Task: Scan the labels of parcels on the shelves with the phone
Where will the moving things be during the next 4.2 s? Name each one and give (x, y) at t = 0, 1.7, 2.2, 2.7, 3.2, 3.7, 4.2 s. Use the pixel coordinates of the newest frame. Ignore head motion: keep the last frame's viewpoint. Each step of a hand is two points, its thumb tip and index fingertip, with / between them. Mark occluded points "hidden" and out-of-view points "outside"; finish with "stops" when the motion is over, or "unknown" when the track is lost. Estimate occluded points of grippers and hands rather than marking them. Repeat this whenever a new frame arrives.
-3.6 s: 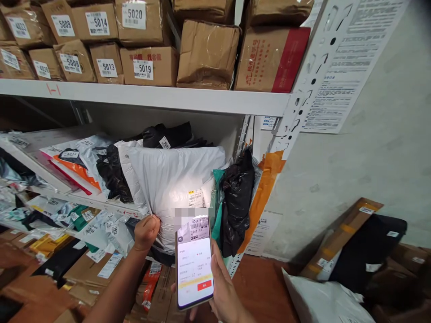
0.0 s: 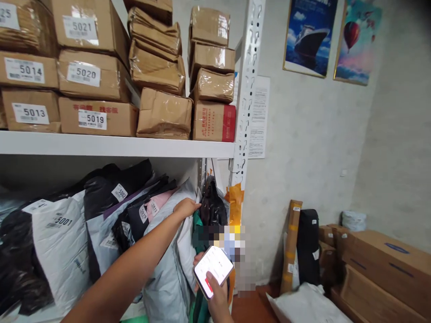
smartphone: (213, 269) (215, 282) (208, 274) (200, 265) (222, 279) outside outside
white padded envelope: (187, 240) (162, 247) (154, 250) (158, 252) (160, 256) (158, 254) (157, 258)
left hand: (201, 204)/(193, 212) (152, 211)/(150, 219) (145, 214)/(144, 220) (148, 217)/(146, 220) stops
right hand: (206, 271)/(205, 262) (222, 291)/(212, 271) unknown

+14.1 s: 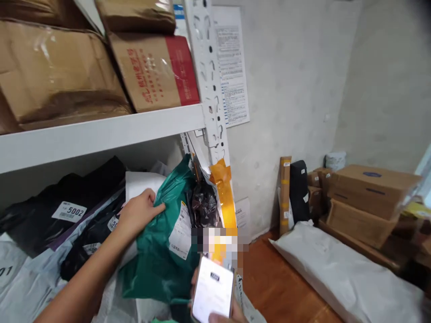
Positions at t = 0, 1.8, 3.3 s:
smartphone: (212, 289) (222, 263) (242, 310)
dark green mailer bag: (162, 242) (157, 289) (157, 289)
left hand: (165, 201)/(155, 202) (167, 201)/(162, 216) (172, 208)/(162, 222)
right hand: (215, 311)/(193, 282) (209, 272)/(218, 254) (260, 278)/(225, 259)

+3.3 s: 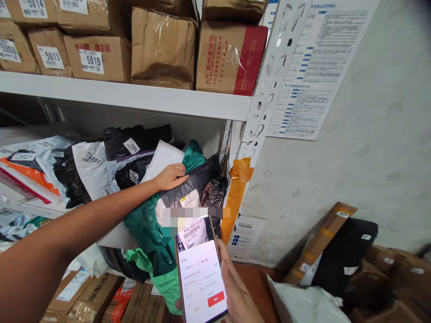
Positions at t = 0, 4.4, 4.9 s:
dark grey mailer bag: (189, 190) (187, 204) (187, 204)
glossy brown-black mailer bag: (214, 197) (220, 196) (208, 189)
left hand: (189, 176)/(178, 181) (219, 181)/(217, 179) (206, 175)/(196, 177)

